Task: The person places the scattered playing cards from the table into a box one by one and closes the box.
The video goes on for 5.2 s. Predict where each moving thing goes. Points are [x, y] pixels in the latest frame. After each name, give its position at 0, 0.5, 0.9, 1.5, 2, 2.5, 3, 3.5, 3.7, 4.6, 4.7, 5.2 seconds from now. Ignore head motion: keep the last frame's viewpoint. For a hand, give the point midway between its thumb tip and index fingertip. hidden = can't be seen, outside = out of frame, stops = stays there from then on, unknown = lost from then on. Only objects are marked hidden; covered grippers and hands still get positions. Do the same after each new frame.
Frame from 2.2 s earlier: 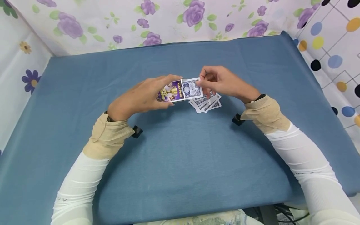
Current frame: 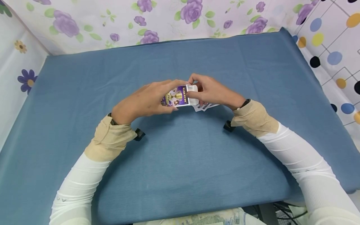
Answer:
purple playing card box: [175, 97] [174, 95] [171, 93] [170, 93] [170, 93] [170, 93] [169, 93] stops
blue-backed playing card: [202, 91] [202, 91] [202, 91] [202, 91] [202, 89] [203, 89] [202, 87] [202, 69] [199, 69] [196, 81] [195, 82] [194, 85]
left hand: [180, 97] [179, 97] [176, 94] [175, 93] [175, 93] [175, 94] [174, 93] stops
right hand: [185, 92] [184, 92] [189, 87] [200, 78] [203, 84] [204, 87] [206, 82] [209, 65] [207, 66] [202, 74] [201, 76] [198, 78]

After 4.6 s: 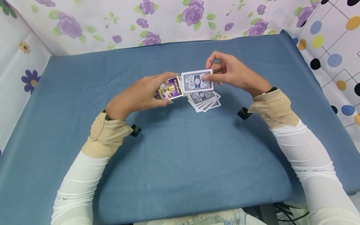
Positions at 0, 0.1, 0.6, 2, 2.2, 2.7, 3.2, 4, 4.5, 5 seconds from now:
purple playing card box: [168, 90] [168, 90] [169, 92] [171, 93] [171, 93] [171, 93] [173, 95] [175, 97] [175, 96] [172, 94]
blue-backed playing card: [197, 81] [197, 83] [195, 86] [189, 89] [189, 89] [190, 90] [191, 93] hidden hidden hidden
left hand: [173, 90] [173, 90] [174, 92] [176, 93] [176, 93] [177, 94] [179, 96] [180, 97] [179, 96] [178, 95]
right hand: [203, 75] [203, 77] [200, 80] [194, 80] [195, 83] [194, 84] [192, 88] [188, 90] [189, 89] [196, 82]

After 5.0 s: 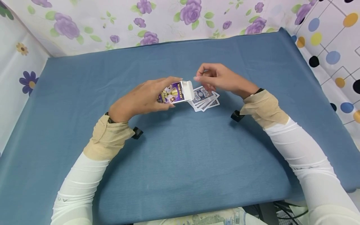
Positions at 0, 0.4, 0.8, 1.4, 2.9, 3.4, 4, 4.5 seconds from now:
purple playing card box: [170, 94] [170, 94] [170, 94] [170, 94] [166, 88] [165, 88] [167, 90] [169, 91]
blue-backed playing card: [201, 94] [201, 94] [201, 94] [204, 91] [196, 72] [194, 78] [194, 82] [192, 83]
left hand: [176, 95] [175, 94] [175, 94] [175, 94] [171, 88] [171, 88] [173, 90] [174, 91]
right hand: [194, 81] [201, 88] [203, 91] [207, 90] [197, 71] [195, 78] [195, 80] [193, 81]

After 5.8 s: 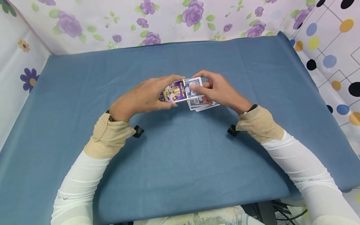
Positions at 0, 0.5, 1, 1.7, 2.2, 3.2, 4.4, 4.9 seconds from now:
right hand: [189, 85] [191, 83] [189, 86] [186, 90] [186, 93] [186, 91] [202, 94] [204, 97]

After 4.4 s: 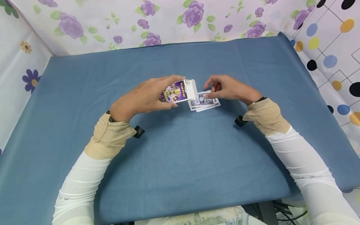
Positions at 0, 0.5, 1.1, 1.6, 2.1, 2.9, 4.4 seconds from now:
blue-backed playing card: [201, 99] [202, 99] [204, 94] [205, 82] [204, 87] [209, 70] [199, 86]
right hand: [203, 94] [204, 97] [206, 94] [207, 86] [205, 87] [209, 70] [196, 85]

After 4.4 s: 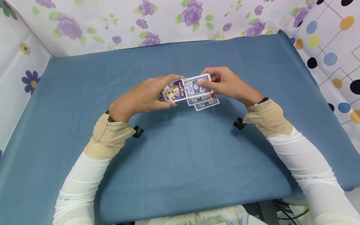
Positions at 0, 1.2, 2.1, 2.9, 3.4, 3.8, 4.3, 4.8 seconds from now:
purple playing card box: [172, 92] [172, 92] [174, 94] [177, 97] [179, 99] [179, 99] [178, 98] [176, 96]
blue-backed playing card: [198, 86] [192, 88] [192, 90] [192, 94] hidden hidden hidden hidden
left hand: [177, 93] [178, 93] [179, 94] [182, 98] [184, 99] [184, 100] [182, 99] [181, 97]
right hand: [195, 85] [199, 84] [197, 87] [191, 94] [189, 96] [187, 96] [186, 94] [191, 91]

